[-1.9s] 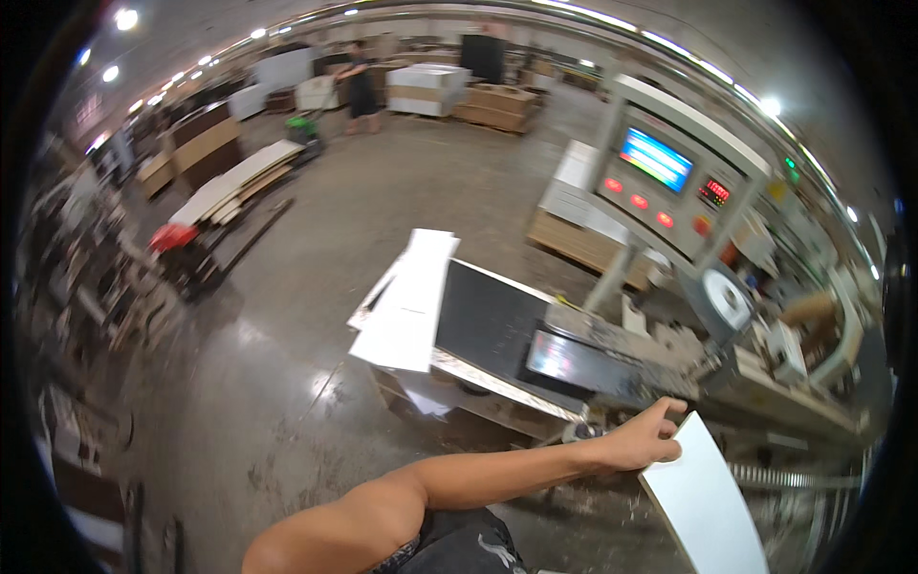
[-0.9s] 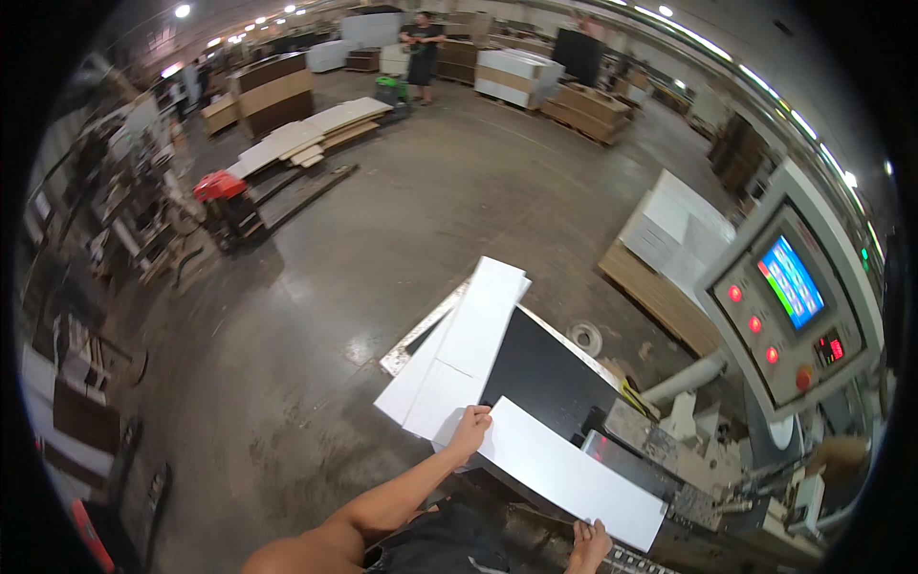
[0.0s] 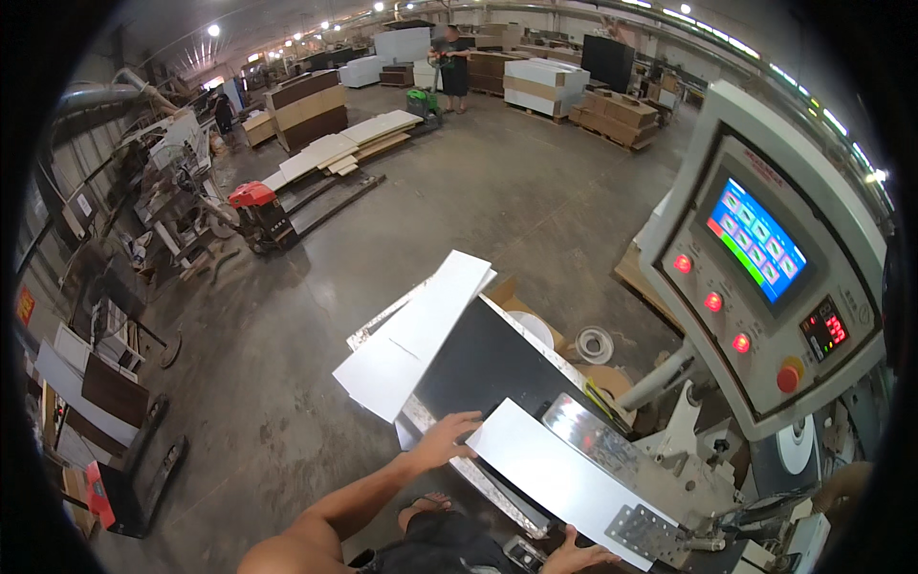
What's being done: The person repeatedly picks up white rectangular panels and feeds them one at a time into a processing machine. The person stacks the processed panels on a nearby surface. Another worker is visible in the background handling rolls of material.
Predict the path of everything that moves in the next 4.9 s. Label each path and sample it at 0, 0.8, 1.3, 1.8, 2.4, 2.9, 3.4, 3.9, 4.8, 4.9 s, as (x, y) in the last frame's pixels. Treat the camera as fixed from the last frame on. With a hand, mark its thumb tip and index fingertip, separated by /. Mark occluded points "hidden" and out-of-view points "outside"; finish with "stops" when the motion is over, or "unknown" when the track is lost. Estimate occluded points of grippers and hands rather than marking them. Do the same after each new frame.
white rectangular panel: (574, 481) (670, 557) outside outside hidden hidden hidden hidden hidden hidden
white rectangular panel: hidden hidden hidden hidden hidden hidden outside (513, 481) (603, 500) (608, 506)
left hand: (474, 454)/(481, 424) (562, 523)/(574, 495) (536, 528)/(550, 524) outside unknown
right hand: (571, 526)/(615, 538) (620, 564)/(593, 541) outside/(629, 568) outside outside outside outside (541, 523)/(550, 526) (562, 523)/(611, 550) (575, 532)/(622, 556)

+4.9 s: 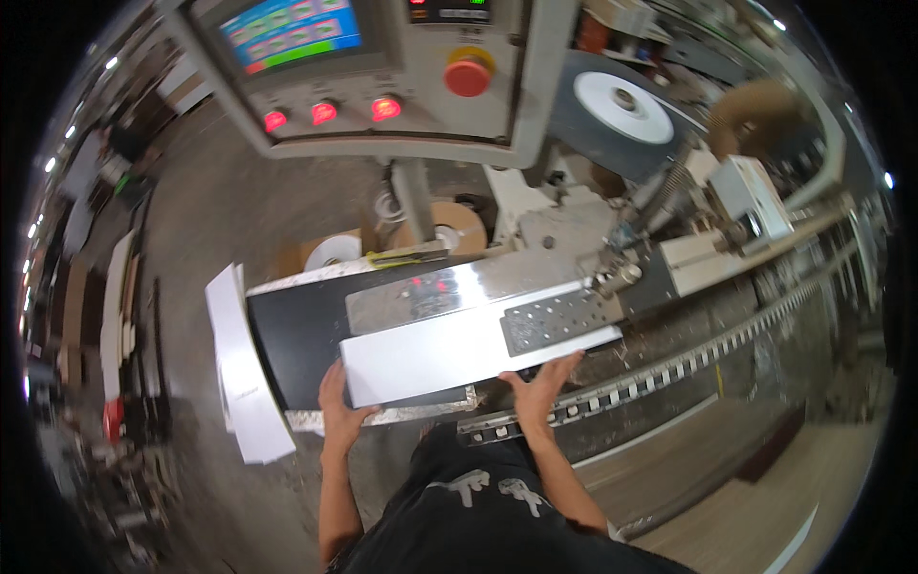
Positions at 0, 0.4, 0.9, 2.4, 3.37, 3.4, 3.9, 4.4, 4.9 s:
white rectangular panel: (476, 344) (513, 332) (564, 342) (763, 545) hidden hidden hidden hidden hidden
white rectangular panel: (796, 545) hidden hidden outside (418, 560) (402, 543) (369, 414) (411, 378) (554, 357)
left hand: (377, 410)/(346, 365) (454, 384)/(416, 342) (468, 392)/(447, 353) outside (318, 448)/(320, 423) (314, 442)/(315, 419) (326, 389)/(319, 366) (331, 412)/(314, 386) (376, 400)/(362, 381)
right hand: (501, 372)/(564, 348) (573, 338)/(617, 324) (605, 339)/(552, 324) outside (501, 479)/(502, 471) (490, 464)/(491, 457) (457, 378)/(514, 367) (441, 383)/(509, 369) (499, 367)/(573, 349)

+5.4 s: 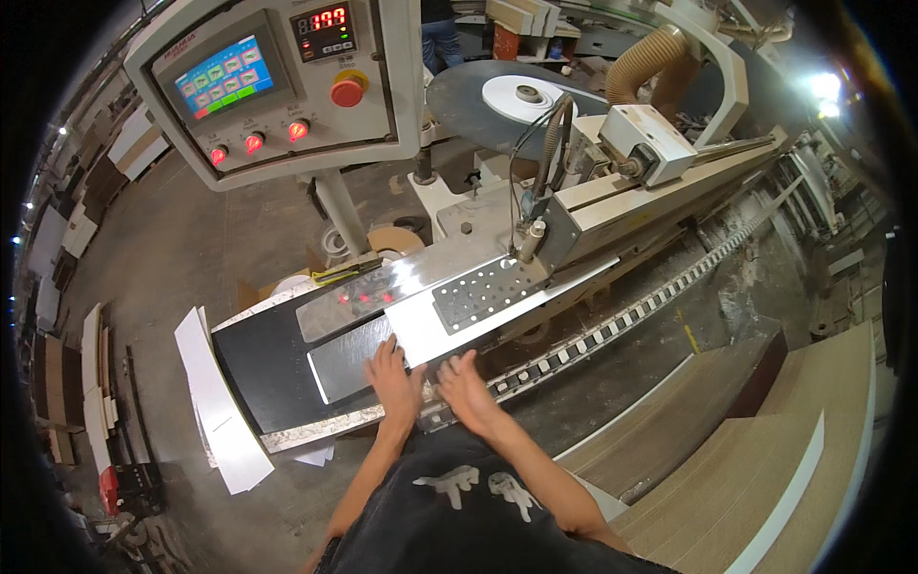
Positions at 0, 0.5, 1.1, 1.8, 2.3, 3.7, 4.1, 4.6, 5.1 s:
white rectangular panel: (488, 304) (576, 280) hidden hidden hidden hidden hidden hidden hidden
white rectangular panel: (793, 495) (793, 495) (793, 495) (758, 500) (558, 518) (389, 341) (477, 314) (557, 293) (573, 297)
left hand: (421, 370)/(403, 351) (396, 404)/(401, 388) (614, 557)/(630, 540) (695, 539)/(690, 532) (347, 478)/(358, 462) (295, 424)/(277, 401) (324, 396)/(302, 377) (386, 353)/(366, 334) (458, 358)/(438, 331)
right hand: (472, 345)/(453, 347) (544, 318)/(520, 315) (588, 560)/(590, 544) outside (642, 555)/(631, 529) (399, 378)/(462, 349) (447, 346)/(507, 311) (529, 311)/(557, 283) (537, 320)/(498, 309)

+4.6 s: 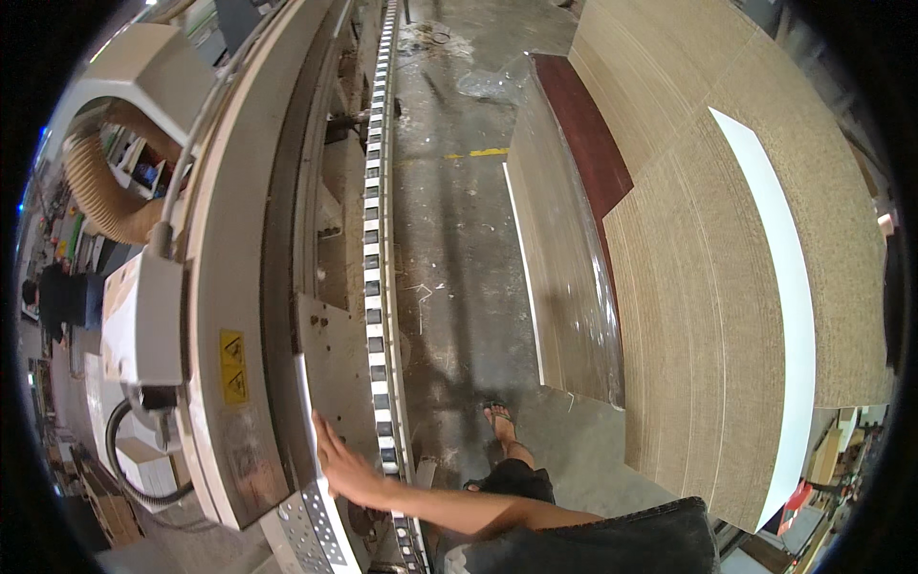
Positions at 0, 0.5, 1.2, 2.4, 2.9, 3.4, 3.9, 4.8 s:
white rectangular panel: (318, 474) (318, 510) outside hidden hidden hidden hidden hidden
white rectangular panel: (793, 309) (793, 309) (793, 309) outside outside outside outside (324, 534)
left hand: (365, 573)/outside (374, 554)/(347, 556) outside outside outside outside outside outside/(365, 573)
right hand: (341, 474)/(315, 433) (344, 506)/(334, 498) (638, 536)/(620, 519) outside/(539, 565) outside/(396, 562) outside/(364, 539) (376, 536)/(360, 511) (352, 547)/(347, 530)

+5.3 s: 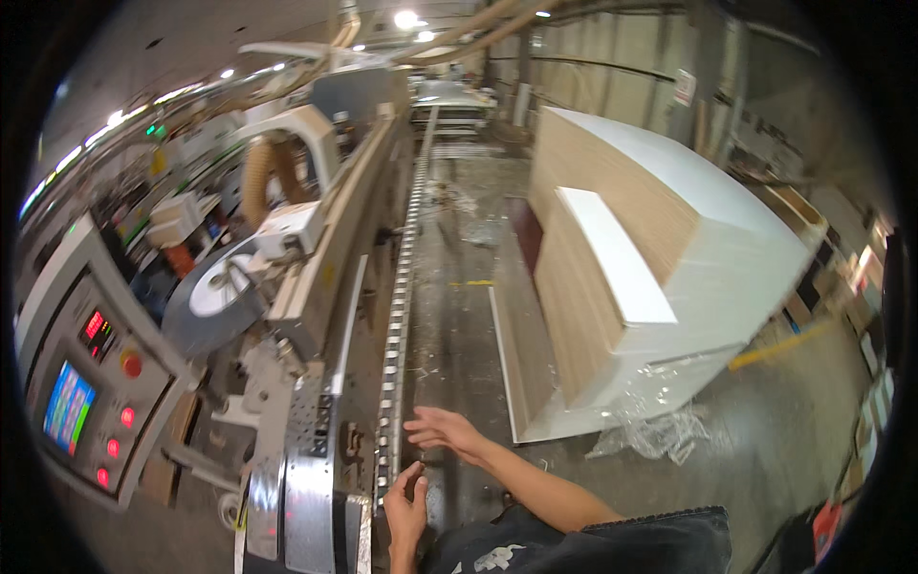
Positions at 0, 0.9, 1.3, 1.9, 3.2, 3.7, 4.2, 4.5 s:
white rectangular panel: (614, 254) (566, 263) (486, 342) (350, 524) (317, 464) (333, 426) (350, 322) (350, 322)
left hand: (423, 479)/(418, 466) (568, 314)/(555, 314) (417, 447)/(391, 435) outside (347, 554)/(300, 547) (346, 494)/(304, 491) (372, 514)/(358, 503) (450, 446)/(444, 432)
right hand: (426, 413)/(418, 410) (601, 372)/(601, 337) (564, 344)/(545, 336) (367, 496)/(372, 486) (343, 426)/(338, 409) (349, 436)/(347, 459) (383, 398)/(369, 412) (532, 406)/(514, 403)

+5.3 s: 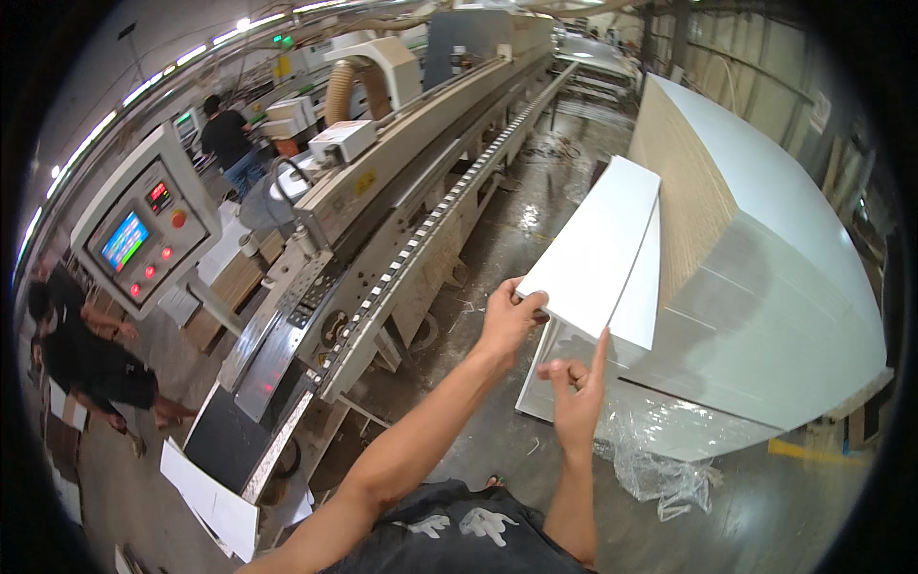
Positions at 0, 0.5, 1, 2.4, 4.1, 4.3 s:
white rectangular panel: (600, 244) (408, 337) (284, 404) (300, 329) hidden hidden
white rectangular panel: (641, 287) (641, 287) (641, 287) (641, 287) (641, 287) (633, 249)
left hand: (541, 293)/(534, 282) (283, 390)/(285, 373) (246, 479)/(246, 472) (280, 424)/(260, 414) (548, 328)/(540, 307) (584, 304)/(571, 298)
right hand: (560, 363)/(601, 332) (501, 319)/(493, 312) (320, 376)/(324, 377) (330, 339)/(352, 300) (613, 372)/(644, 362) (600, 362)/(643, 346)

